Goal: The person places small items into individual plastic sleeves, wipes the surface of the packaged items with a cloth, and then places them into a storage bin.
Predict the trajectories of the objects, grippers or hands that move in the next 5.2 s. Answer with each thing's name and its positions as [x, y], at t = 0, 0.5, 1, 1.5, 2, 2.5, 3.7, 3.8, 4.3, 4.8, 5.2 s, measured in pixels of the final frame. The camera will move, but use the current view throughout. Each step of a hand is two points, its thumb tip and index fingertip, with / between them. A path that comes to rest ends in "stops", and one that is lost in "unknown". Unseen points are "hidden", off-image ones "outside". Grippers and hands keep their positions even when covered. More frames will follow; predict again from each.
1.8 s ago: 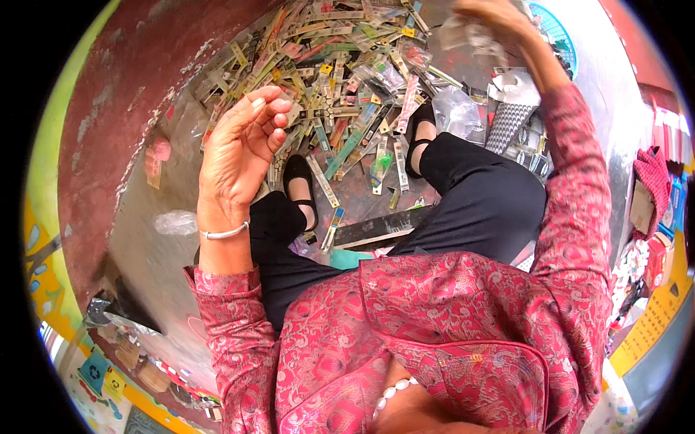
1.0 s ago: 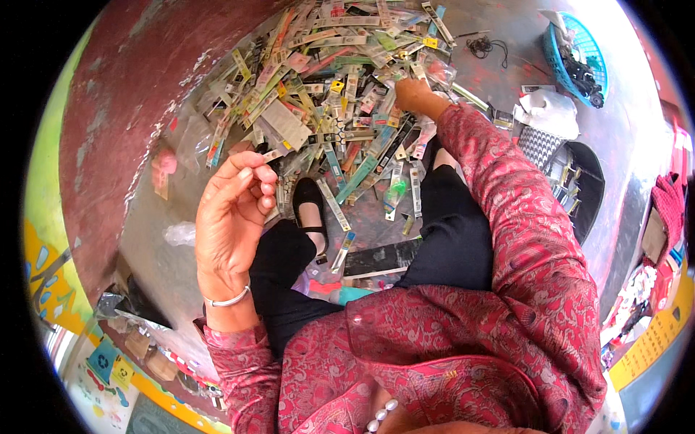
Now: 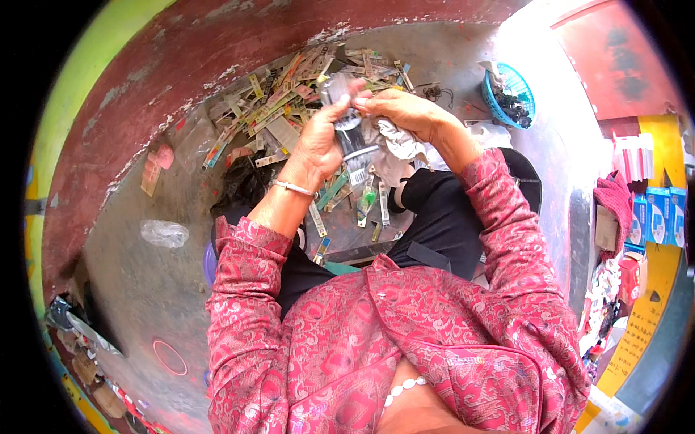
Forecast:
clear plastic pack of black pen refills: [347, 128] [366, 155] [377, 140] [373, 113] [355, 117] [361, 142] [342, 67] [337, 61] [301, 76] [290, 68] [288, 34]
grayish-white wiping cloth: [395, 143] [372, 85] [403, 112] [410, 86] [411, 117] [420, 115] [389, 105] [391, 105] [348, 125] [379, 145] [365, 124]
left hand: [346, 96]/[363, 87] [356, 126]/[365, 127] [371, 123]/[389, 128] [362, 142]/[380, 129] [354, 138]/[367, 122] [361, 153]/[373, 142] [225, 82]/[312, 63] [250, 84]/[305, 56] [259, 60]/[275, 45] [270, 51]/[293, 32] [276, 59]/[278, 34]
right hand: [360, 105]/[361, 118] [364, 98]/[373, 79] [384, 88]/[389, 79] [409, 63]/[414, 62] [388, 91]/[394, 74] [394, 74]/[395, 84] [400, 56]/[397, 57] [396, 57]/[393, 57] [352, 77]/[349, 76] [345, 103]/[336, 104] [354, 83]/[343, 71]

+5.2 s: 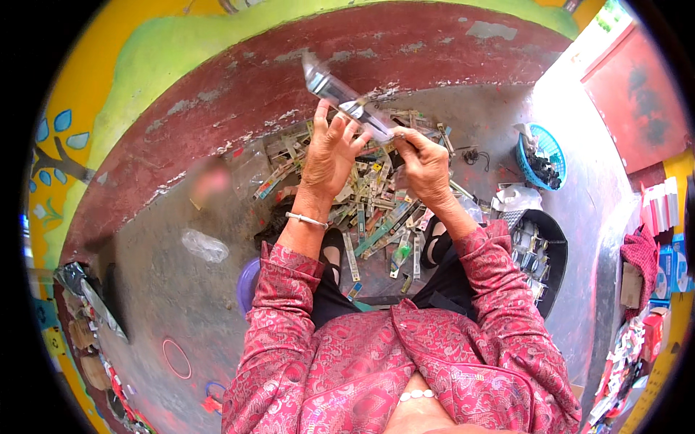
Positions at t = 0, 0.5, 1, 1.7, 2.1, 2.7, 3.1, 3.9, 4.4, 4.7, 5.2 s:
clear plastic pack of black pen refills: [350, 103] [334, 127] [375, 148] [400, 176] [390, 184] [389, 185] [391, 181] [373, 169] [363, 153] [378, 174] [380, 177]
grayish-white wiping cloth: [403, 180] [424, 160] [384, 145] [443, 167] [471, 147] [459, 149] [415, 125] [446, 129] [427, 128] [413, 128] [444, 146]
left hand: [338, 119]/[338, 95] [323, 110]/[334, 91] [381, 141]/[378, 110] [401, 182]/[411, 143] [399, 182]/[407, 138] [399, 181]/[402, 136] [402, 188]/[407, 145] [353, 134]/[388, 127] [340, 133]/[373, 122] [356, 140]/[390, 132] [370, 146]/[392, 128]
right hand: [396, 144]/[389, 134] [377, 187]/[364, 173] [390, 143]/[381, 118] [413, 133]/[404, 115] [489, 95]/[480, 96] [468, 102]/[465, 101] [414, 118]/[415, 111] [454, 100]/[456, 98] [368, 187]/[360, 182] [414, 115]/[414, 109] [453, 98]/[447, 108]

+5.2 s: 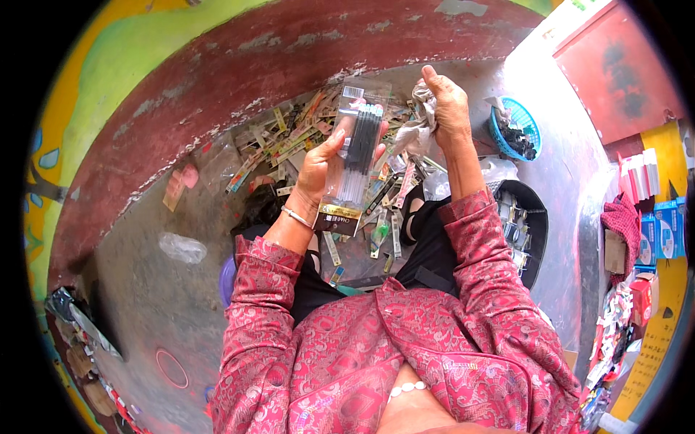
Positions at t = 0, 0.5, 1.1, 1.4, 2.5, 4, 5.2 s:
clear plastic pack of black pen refills: [353, 155] [374, 144] [364, 142] [379, 163] [372, 180] [346, 150] [321, 121]
grayish-white wiping cloth: [417, 119] [414, 133] [395, 102] [410, 128] hidden hidden [395, 167]
left hand: [340, 124]/[362, 104] [375, 158]/[377, 112] [374, 135]/[378, 125] [374, 132]/[390, 124] [385, 140]/[387, 129] [331, 113]/[334, 104] [305, 100]/[322, 85]
right hand: [424, 71]/[418, 81] [395, 99]/[397, 108] [371, 97]/[379, 101] [386, 98]/[387, 106] [370, 118]/[376, 115] [356, 136]/[362, 132] [381, 127]/[383, 131]

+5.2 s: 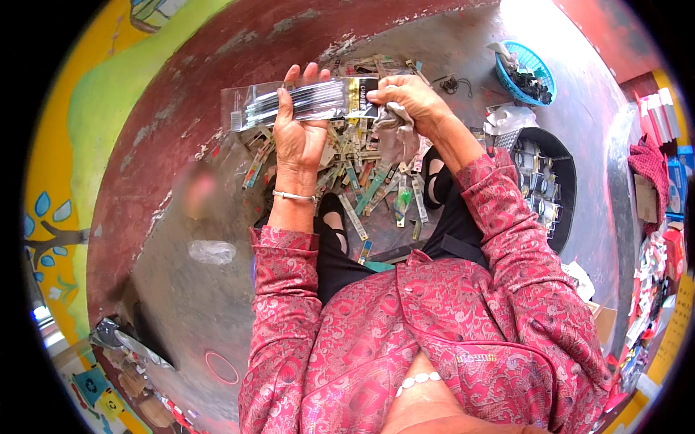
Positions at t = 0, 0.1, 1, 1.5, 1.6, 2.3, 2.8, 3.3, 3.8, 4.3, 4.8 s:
clear plastic pack of black pen refills: [304, 103] [297, 103] [282, 97] [312, 102] [303, 96] [294, 100] [311, 102] [323, 97] [362, 118] [359, 126] [369, 121]
grayish-white wiping cloth: [395, 132] [403, 112] [316, 135] [358, 74] [329, 95] [402, 130] [391, 127] [399, 85] [378, 92] [382, 94] [415, 113]
left hand: [281, 87]/[296, 67] [275, 88]/[288, 67] [277, 88]/[301, 62] [311, 87]/[333, 73] [319, 90]/[341, 77] [263, 86]/[300, 52] [313, 92]/[328, 84] [348, 101]/[339, 76] [374, 135]/[372, 95] [373, 147]/[369, 94] [379, 150]/[375, 92]
right hand: [370, 94]/[374, 98] [392, 68]/[395, 72] [316, 114]/[309, 108] [359, 55]/[358, 47] [327, 86]/[328, 75] [368, 109]/[368, 108] [374, 107]/[381, 100] [401, 35]/[395, 42] [373, 58]/[370, 48] [375, 55]/[380, 45] [370, 75]/[375, 74]

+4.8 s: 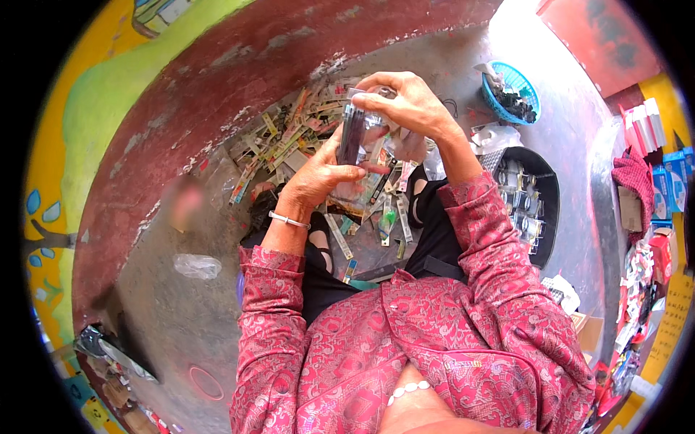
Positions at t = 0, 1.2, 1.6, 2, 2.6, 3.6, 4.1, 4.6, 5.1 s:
clear plastic pack of black pen refills: [358, 143] [358, 159] [331, 152] [301, 137] [299, 128] [286, 125] [276, 126] [272, 121] [283, 124]
grayish-white wiping cloth: [403, 136] [378, 145] [408, 125] [397, 184] [396, 180] [374, 108] [386, 128] [355, 164] [372, 166]
left hand: [367, 173]/[365, 115] [369, 162]/[374, 131] [334, 129]/[332, 111] [291, 111]/[293, 108] [306, 119]/[301, 92] [269, 109]/[287, 91] [241, 115]/[255, 94] [252, 110]/[271, 95] [307, 127]/[306, 105]
right hand: [361, 98]/[365, 96] [349, 94]/[351, 89] [396, 69]/[401, 84] [348, 162]/[349, 150] [356, 152]/[354, 154] [376, 84]/[379, 74] [375, 93]/[376, 95] [339, 134]/[339, 140] [350, 138]/[351, 133]

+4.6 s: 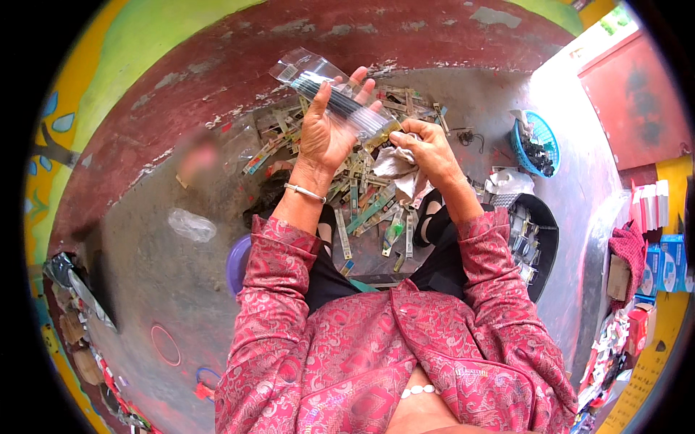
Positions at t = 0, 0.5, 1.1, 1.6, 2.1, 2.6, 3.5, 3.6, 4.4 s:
clear plastic pack of black pen refills: [337, 101] [343, 107] [402, 147] [395, 152] [417, 134] [408, 140] [406, 147] stops
grayish-white wiping cloth: [400, 167] [414, 174] [424, 114] [431, 165] [448, 153] [441, 160] [515, 165] [512, 162] [463, 181]
left hand: [326, 83]/[345, 76] [367, 118]/[368, 98] [411, 180]/[427, 153] [408, 169]/[415, 158] [399, 170]/[406, 158] [405, 160]/[411, 154] [376, 166]/[387, 146] [376, 166]/[386, 146] [377, 131]/[378, 130]
right hand: [393, 135]/[391, 140] [403, 142]/[403, 138] [433, 76]/[440, 64] [409, 126]/[402, 122] [442, 108]/[439, 107] [428, 117]/[428, 93] [535, 110]/[499, 109] [527, 105]/[494, 111] [450, 134]/[446, 138]

